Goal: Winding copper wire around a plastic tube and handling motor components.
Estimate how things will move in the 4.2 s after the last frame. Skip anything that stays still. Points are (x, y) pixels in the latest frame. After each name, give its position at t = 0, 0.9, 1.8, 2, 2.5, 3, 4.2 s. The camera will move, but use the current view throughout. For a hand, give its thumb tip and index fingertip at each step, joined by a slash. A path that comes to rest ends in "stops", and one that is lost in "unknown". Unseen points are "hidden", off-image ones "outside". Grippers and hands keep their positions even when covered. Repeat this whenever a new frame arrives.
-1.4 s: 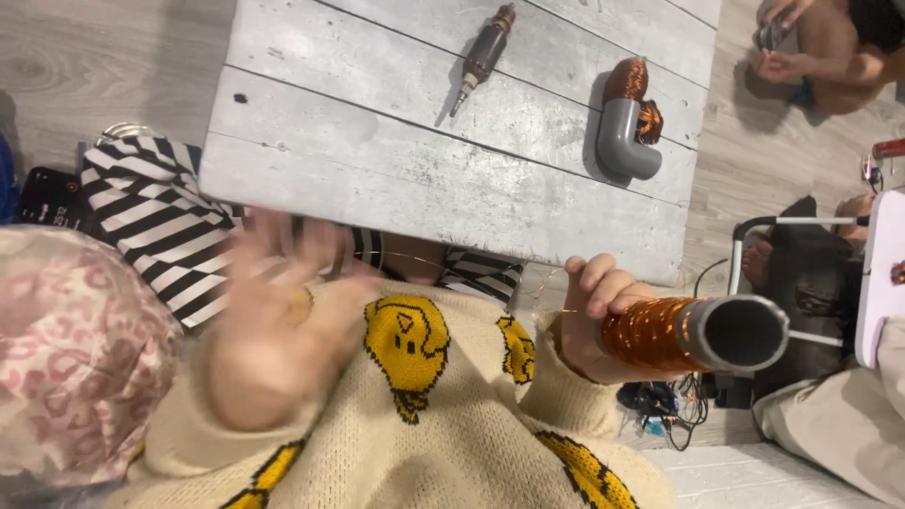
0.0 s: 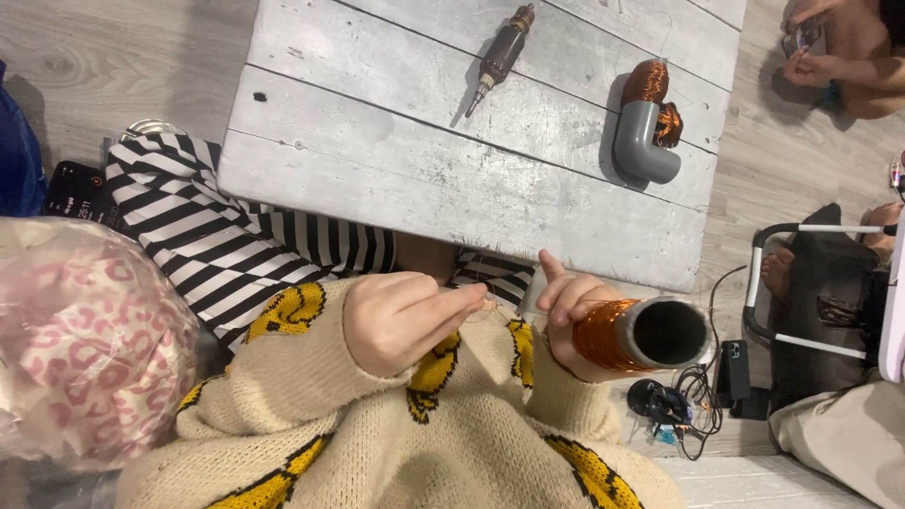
gray plastic tube wound with copper wire: (625, 335) (621, 308) (597, 300) (590, 300) (600, 302) (662, 406) (626, 33)
thin loose copper wire strand: (495, 304) (500, 298) (508, 295) (513, 280) (511, 299) (561, 289) hidden
left hand: (471, 300)/(484, 290) (497, 292)/(499, 282) (500, 297)/(499, 296) (506, 303)/(502, 298) (500, 293)/(505, 292) (521, 255)/(524, 251) outside
right hand: (628, 348)/(571, 321) (656, 351)/(580, 293) (638, 341)/(551, 290) (634, 343)/(544, 286) (635, 348)/(560, 282) (668, 427)/(611, 378) (652, 57)/(629, 34)

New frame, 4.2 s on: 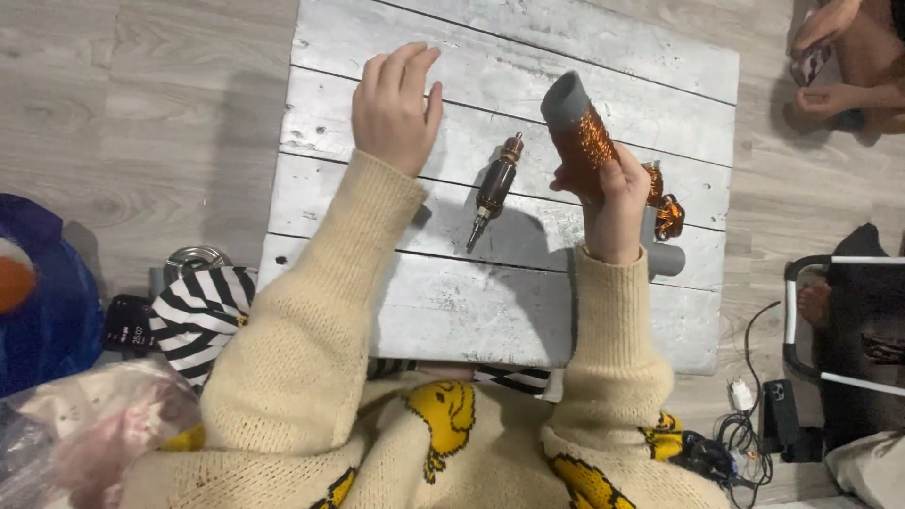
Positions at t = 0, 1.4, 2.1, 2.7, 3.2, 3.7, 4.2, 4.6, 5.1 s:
gray plastic tube wound with copper wire: (581, 141) (494, 212) stops
motor armature with metal shaft: (496, 185) (496, 185) (496, 185) (496, 185) (496, 185) (496, 185) (496, 185) (496, 185) (481, 135)
thin loose copper wire strand: hidden (511, 136) (515, 128) (512, 138) (524, 140) (507, 148) (519, 142) (496, 158) (505, 148)
left hand: (433, 76)/(439, 60) (484, 118)/(480, 121) (501, 140)/(505, 131) (499, 146)/(504, 143) (499, 143)/(492, 150) (498, 141)/(493, 147) (494, 142)/(490, 146) (493, 157)/(484, 153) (479, 128)/(503, 133)
right hand: (605, 162)/(585, 139) (528, 157)/(526, 141) (519, 128)/(528, 106) (515, 133)/(514, 127) (606, 111)/(593, 105) (515, 135)/(505, 126) (569, 121)/(551, 123) (501, 160)/(498, 153) (515, 147)/(510, 145)

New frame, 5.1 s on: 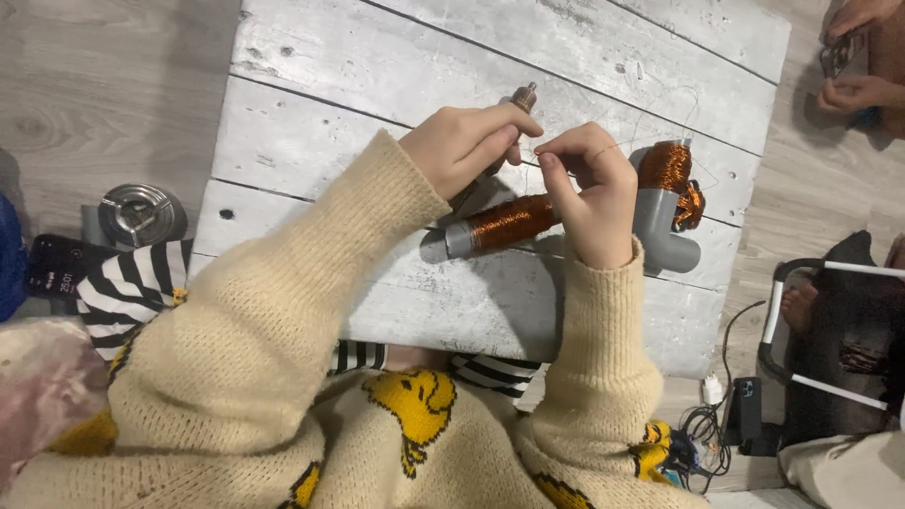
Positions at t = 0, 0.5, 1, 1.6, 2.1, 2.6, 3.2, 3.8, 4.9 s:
motor armature with metal shaft: (505, 136) (500, 151) (492, 124) (479, 104) (464, 97) (455, 96) stops
left hand: (505, 130)/(534, 137) (513, 136)/(517, 137) (514, 133)/(514, 134) (514, 135)/(515, 135) (513, 133)/(509, 135) (508, 124)/(507, 127) (519, 139)/(508, 143) (513, 136)/(519, 137) (510, 158)/(512, 158)

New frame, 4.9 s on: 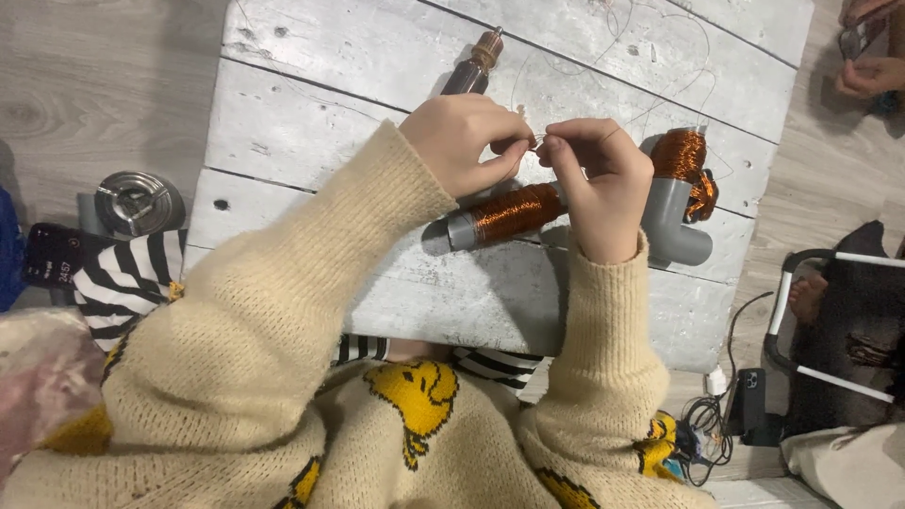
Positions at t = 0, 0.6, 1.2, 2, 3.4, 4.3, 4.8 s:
thin loose copper wire strand: (539, 139) (544, 141) (596, 124) (547, 127) (538, 143) (539, 153) (536, 154)
left hand: (521, 145)/(523, 145) (527, 141)/(531, 143) (515, 125)/(512, 134) (519, 116)/(521, 110) (519, 122)/(518, 127) (509, 156)/(513, 154) (517, 150)/(515, 141)
right hand: (549, 144)/(556, 134) (557, 135)/(561, 124) (714, 100)/(719, 96) (563, 136)/(567, 135) (549, 152)/(568, 155) (552, 145)/(574, 155) (547, 150)/(570, 154)

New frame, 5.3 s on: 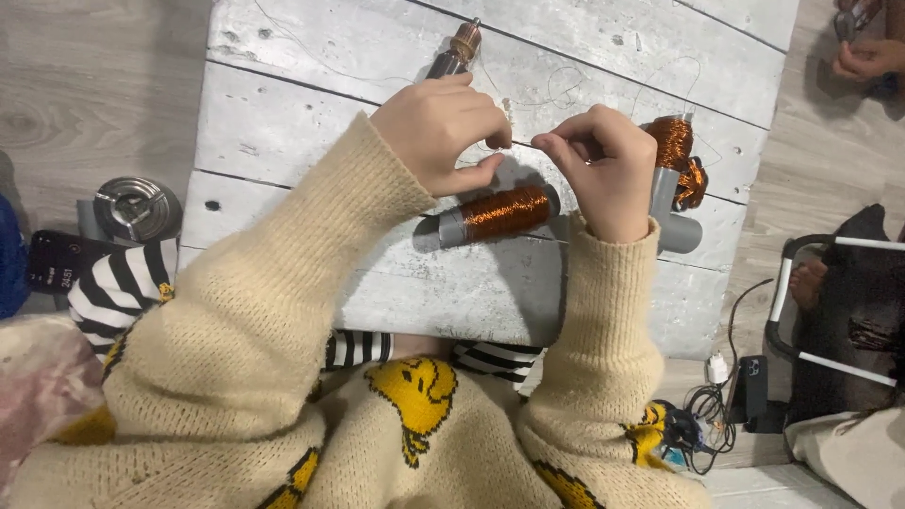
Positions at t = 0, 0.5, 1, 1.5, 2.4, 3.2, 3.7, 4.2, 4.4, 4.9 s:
gray plastic tube wound with copper wire: (501, 213) (501, 213) (501, 213) (501, 213) (501, 213) (478, 205) (566, 158) (599, 165) (553, 169) (565, 145)
thin loose copper wire strand: (522, 143) (517, 138) (512, 143) (547, 124) (491, 109) (506, 105) (503, 100) (498, 98) (506, 110) (528, 143)
left hand: (497, 149)/(497, 142) (502, 131)/(503, 131) (494, 151)/(490, 147) (481, 132)/(472, 133) (452, 66)/(450, 67) (443, 21)/(441, 19) (432, 38)/(430, 35) (437, 25)/(431, 16) (496, 92)/(510, 43) (514, 133)/(502, 140)
right hand: (533, 140)/(556, 143) (529, 144)/(536, 124) (518, 149)/(524, 144) (629, 102)/(632, 105) (829, 136)/(888, 132) (458, 235)/(452, 177) (555, 176)/(608, 107) (631, 163)/(594, 109) (565, 172)/(551, 118) (574, 141)/(588, 92)

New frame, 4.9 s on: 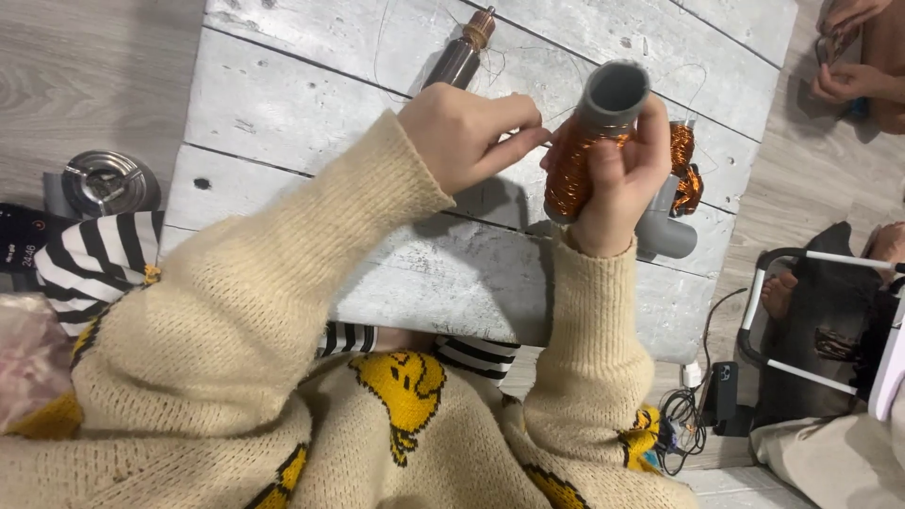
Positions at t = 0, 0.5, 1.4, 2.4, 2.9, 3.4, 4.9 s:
gray plastic tube wound with copper wire: (591, 143) (556, 129) (548, 111) (551, 80) (533, 79) (544, 67) (526, 80)
thin loose copper wire strand: (549, 139) (509, 76) (580, 73) hidden hidden hidden (624, 82)
left hand: (535, 128)/(521, 134) (540, 143)/(508, 132) (523, 91)/(499, 81) (509, 72)/(515, 38) (527, 104)/(514, 62) (518, 111)/(519, 71) (529, 118)/(482, 135)
right hand: (597, 139)/(612, 90) (527, 137)/(563, 89) (516, 157)/(555, 104) (537, 137)/(600, 68) (516, 132)/(601, 78) (552, 136)/(569, 76) (572, 139)/(574, 86)

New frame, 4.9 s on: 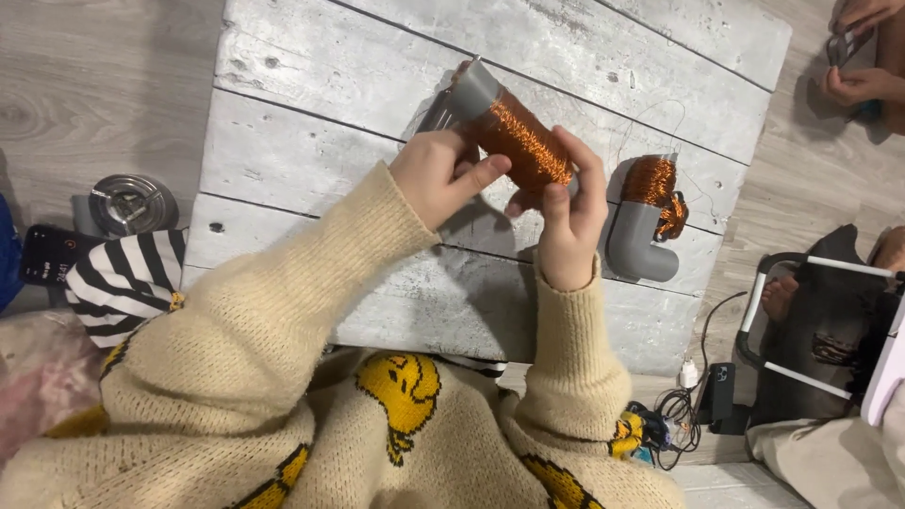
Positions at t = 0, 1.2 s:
left hand: (517, 165)/(475, 173) (523, 183)/(493, 145)
right hand: (559, 182)/(562, 128) (519, 195)/(542, 135)

